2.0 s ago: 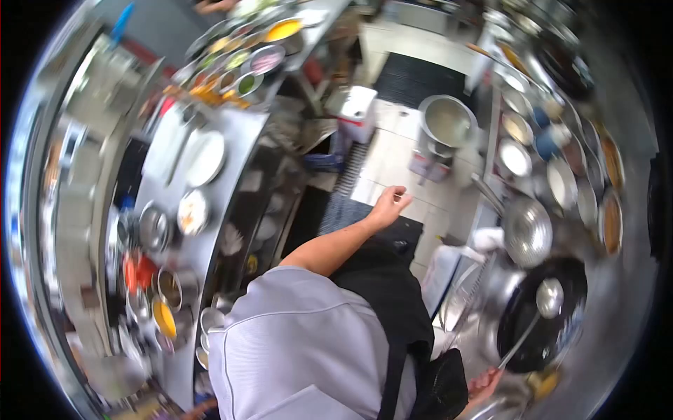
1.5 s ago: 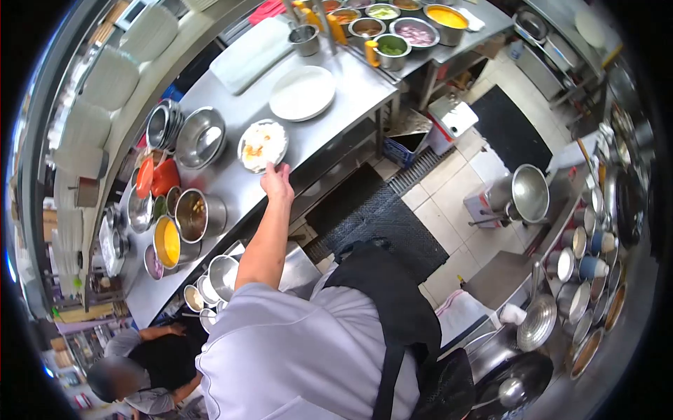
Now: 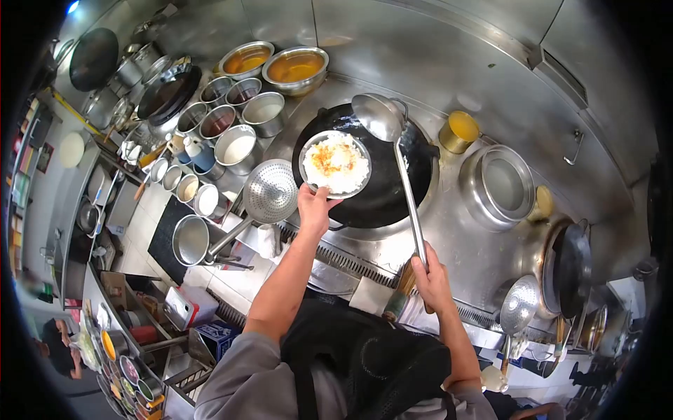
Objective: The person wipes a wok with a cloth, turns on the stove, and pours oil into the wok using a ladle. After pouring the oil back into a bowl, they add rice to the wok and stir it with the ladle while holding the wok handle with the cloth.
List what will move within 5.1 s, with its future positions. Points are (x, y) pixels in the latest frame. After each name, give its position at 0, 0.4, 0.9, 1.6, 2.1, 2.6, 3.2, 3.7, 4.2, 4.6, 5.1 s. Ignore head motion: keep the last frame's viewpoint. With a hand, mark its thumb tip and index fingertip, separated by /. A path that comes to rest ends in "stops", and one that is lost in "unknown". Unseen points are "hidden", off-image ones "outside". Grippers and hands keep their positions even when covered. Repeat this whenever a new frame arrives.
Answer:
long steel ladle: (401, 163) (382, 171) (359, 184) (370, 184) (417, 208) (417, 205) (379, 191) (380, 186) (361, 229) (365, 214) (371, 195)
small steel rice bowl: (334, 164) (337, 152) (346, 159) (340, 143) (367, 158) (356, 136) (365, 104) (302, 151) (165, 418) outside hidden
left hand: (327, 183)/(324, 175) (330, 171)/(330, 164) (350, 177)/(342, 173) (342, 161)/(338, 150) (356, 176)/(360, 172) (344, 146)/(345, 139) (339, 121)/(342, 119) (285, 154)/(279, 145) (188, 408)/(190, 409) outside (232, 309)/(230, 304)
right hand: (417, 259)/(424, 240) (400, 257)/(409, 245) (353, 258)/(358, 250) (380, 250)/(371, 242) (422, 270)/(415, 263) (422, 258)/(415, 255) (408, 256)/(412, 228) (415, 245)/(414, 224) (385, 267)/(387, 245) (369, 261)/(344, 259) (404, 251)/(408, 231)

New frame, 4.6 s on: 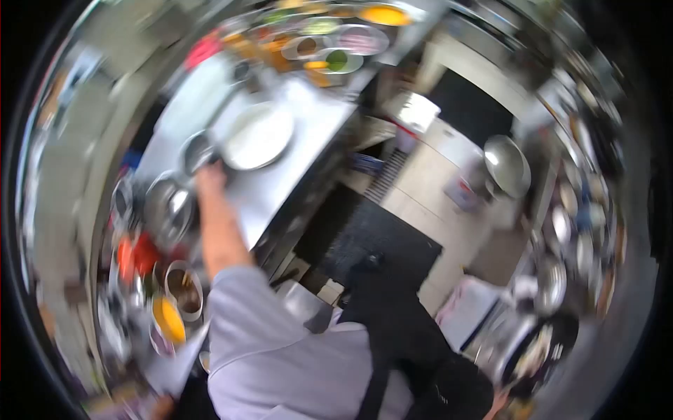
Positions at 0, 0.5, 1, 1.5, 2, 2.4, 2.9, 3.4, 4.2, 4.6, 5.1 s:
white cloth: (524, 287) (524, 287) (528, 292) (539, 326) (526, 339) (525, 339) (526, 340) (522, 339) stops
left hand: (210, 158)/(210, 159) (509, 277)/(509, 271) (524, 296)/(532, 282) (553, 318)/(543, 320) (532, 342)/(531, 342) (529, 342)/(529, 341) (530, 343)/(531, 342) (527, 343)/(526, 340) (525, 342)/(523, 337) stops
right hand: (509, 385)/(516, 369) (507, 404)/(512, 402) (495, 406)/(503, 404) (500, 404)/(507, 402) (505, 397)/(510, 398) (503, 390)/(509, 391) (505, 395)/(511, 394) (507, 403)/(512, 403) (499, 388)/(501, 388) (502, 391)/(507, 391) (512, 398)/(518, 397)

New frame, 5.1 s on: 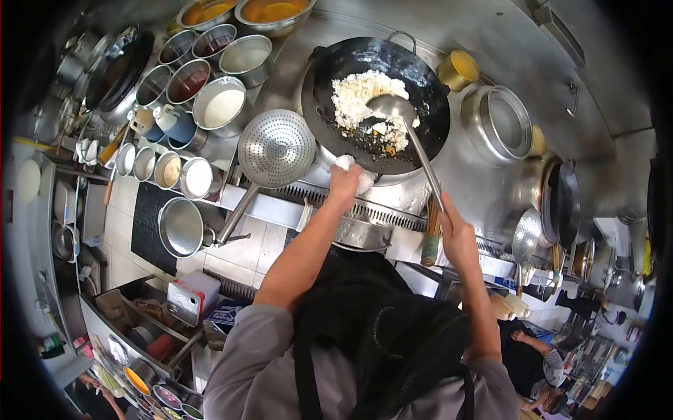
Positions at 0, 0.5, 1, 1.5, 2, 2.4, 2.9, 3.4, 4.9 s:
long steel ladle: (411, 131) (403, 136) (393, 122) (399, 110) (398, 143) (413, 131) (402, 140) (389, 154) (396, 119)
right hand: (442, 212)/(442, 192) (431, 192)/(434, 171) (422, 180)/(426, 160) (423, 181)/(426, 157) (430, 204)/(429, 186) (434, 204)/(437, 182) (432, 200)/(433, 182) (420, 217)/(420, 199) (425, 173)/(426, 153)

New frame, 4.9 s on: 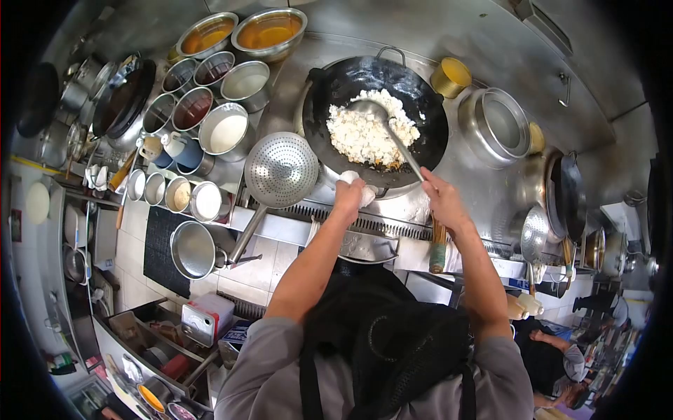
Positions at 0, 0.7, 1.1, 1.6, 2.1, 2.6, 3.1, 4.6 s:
long steel ladle: (391, 132) (393, 125) (380, 159) (380, 172) (396, 158) (398, 146) (399, 135) (377, 157)
right hand: (424, 182)/(423, 163) (420, 192)/(423, 173) (415, 216)/(414, 197) (421, 229)/(421, 211) (436, 231)/(436, 208) (431, 196)/(430, 178) (425, 192)/(427, 175) (414, 209)/(413, 190)

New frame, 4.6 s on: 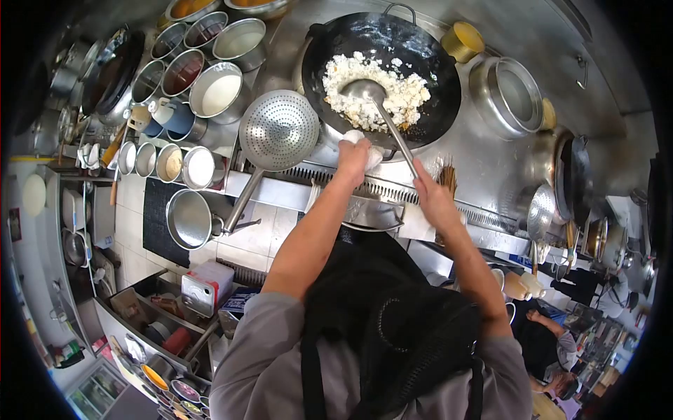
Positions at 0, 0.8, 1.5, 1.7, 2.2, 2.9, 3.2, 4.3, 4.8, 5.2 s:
long steel ladle: (385, 117) (395, 126) (412, 163) (406, 123) (412, 165) (401, 98) (402, 112) (416, 121) (416, 122) (419, 114)
black wok: (381, 82) (380, 82) (383, 113) (381, 112) (387, 119) (387, 82) (383, 82) stops
white cloth: (364, 149) (364, 149) (374, 183) (368, 211) (373, 185) (368, 153) stops
left hand: (366, 140)/(360, 137) (365, 139)/(365, 137) (374, 181)/(377, 179) (373, 203)/(372, 192) (376, 184)/(376, 174) (372, 143)/(372, 137) stops
right hand: (424, 176)/(423, 155) (433, 197)/(434, 176) (479, 228)/(473, 203) (449, 194)/(449, 172) (484, 224)/(474, 200) (440, 159)/(439, 137) (442, 175)/(442, 154) (447, 183)/(448, 164) (447, 185)/(447, 167) (457, 180)/(457, 161)

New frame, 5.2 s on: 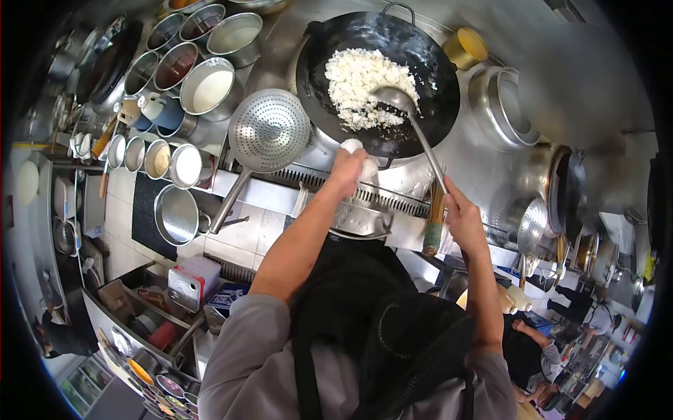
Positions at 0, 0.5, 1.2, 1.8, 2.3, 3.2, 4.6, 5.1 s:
long steel ladle: (414, 124) (413, 122) (417, 110) (410, 87) (396, 85) (377, 125) (432, 82) (367, 82)
right hand: (449, 195)/(450, 175) (440, 190)/(443, 170) (436, 190)/(439, 172) (422, 164)/(426, 145) (422, 139)/(419, 130) (421, 200)/(420, 179) (434, 146)/(441, 133) (402, 145)/(401, 132)

